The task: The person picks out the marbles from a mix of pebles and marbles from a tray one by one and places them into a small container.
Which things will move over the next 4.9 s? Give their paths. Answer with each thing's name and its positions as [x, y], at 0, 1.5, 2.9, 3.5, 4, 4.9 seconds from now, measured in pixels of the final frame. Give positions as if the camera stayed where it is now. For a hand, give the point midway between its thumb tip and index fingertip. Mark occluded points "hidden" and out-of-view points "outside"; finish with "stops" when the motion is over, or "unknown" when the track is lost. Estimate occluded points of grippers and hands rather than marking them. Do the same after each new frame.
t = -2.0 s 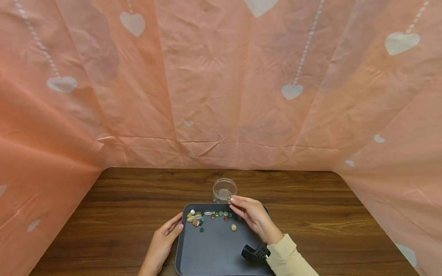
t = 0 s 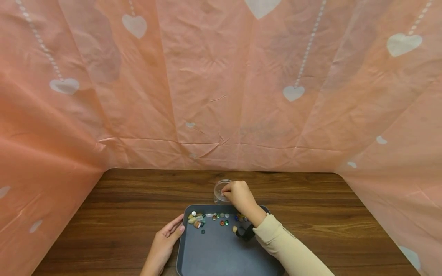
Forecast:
green glass marble: [227, 222] [226, 221] [228, 204] [227, 187] [225, 190] hidden
right hand: [226, 193] [228, 221] [233, 202] [231, 187] [229, 189] [232, 192]

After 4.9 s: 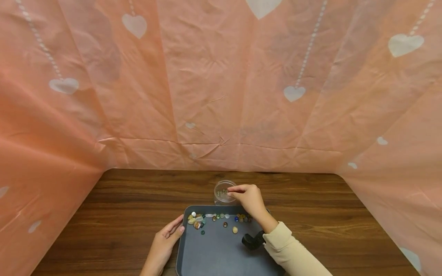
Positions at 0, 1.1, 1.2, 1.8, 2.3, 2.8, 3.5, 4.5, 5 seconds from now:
reddish amber marble: [225, 225] [225, 225] [225, 225] [225, 224] [225, 215] [234, 202] [231, 188] [226, 189] hidden
right hand: [232, 192] [227, 220] [228, 222] [228, 224] [229, 215] [239, 201] [237, 187] [230, 189] [229, 198]

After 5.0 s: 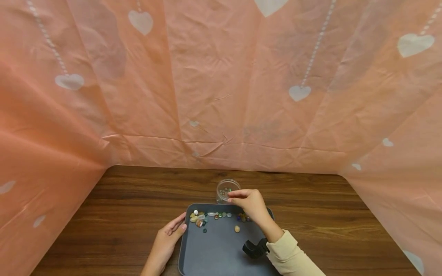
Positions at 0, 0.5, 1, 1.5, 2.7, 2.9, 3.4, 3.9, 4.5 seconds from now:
brown glass marble: [216, 217] [216, 217] [215, 218] [214, 219] [230, 186] [229, 186] [227, 190] hidden hidden
right hand: [232, 197] [221, 214] [218, 219] [217, 219] [233, 184] [233, 186] [231, 190] [229, 192] [223, 213]

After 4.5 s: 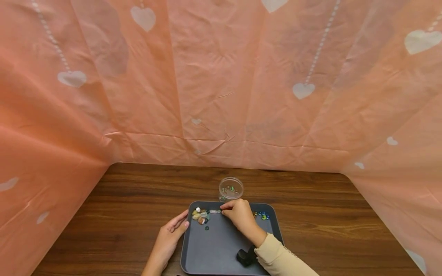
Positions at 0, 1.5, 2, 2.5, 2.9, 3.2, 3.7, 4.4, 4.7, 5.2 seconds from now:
green swirled marble: [222, 212] [227, 194] [231, 188] [230, 189] hidden hidden hidden hidden hidden hidden
dark blue marble: [241, 216] [241, 216] [241, 216] [241, 216] [241, 216] [241, 216] [241, 216] [241, 217] [239, 213] [239, 195]
right hand: [225, 211] [232, 193] [236, 187] [233, 189] [236, 189] [244, 198] [245, 212] [244, 217] [242, 212] [245, 194]

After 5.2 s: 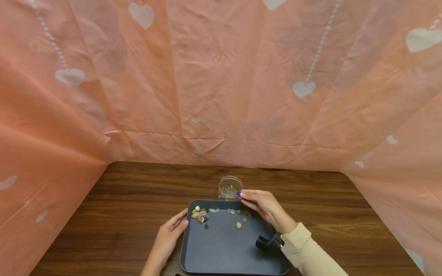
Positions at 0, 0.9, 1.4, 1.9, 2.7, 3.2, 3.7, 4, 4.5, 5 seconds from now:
dark blue marble: [239, 194] [234, 187] hidden hidden hidden hidden hidden hidden hidden hidden
dark glass marble: hidden hidden hidden [253, 215] [253, 215] [253, 215] [252, 214] [248, 205] [244, 193] [237, 188]
right hand: [245, 193] [238, 187] [238, 187] [258, 193] [258, 214] [257, 216] [255, 214] [253, 204] [249, 192] [241, 188]

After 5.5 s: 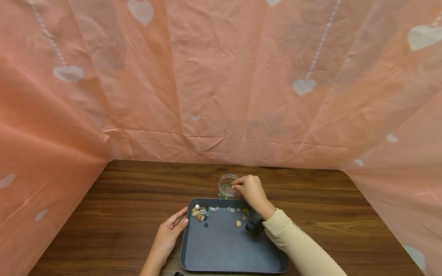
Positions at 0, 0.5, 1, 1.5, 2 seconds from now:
right hand: [235, 186] [255, 178] [285, 197] [281, 220] [279, 224]

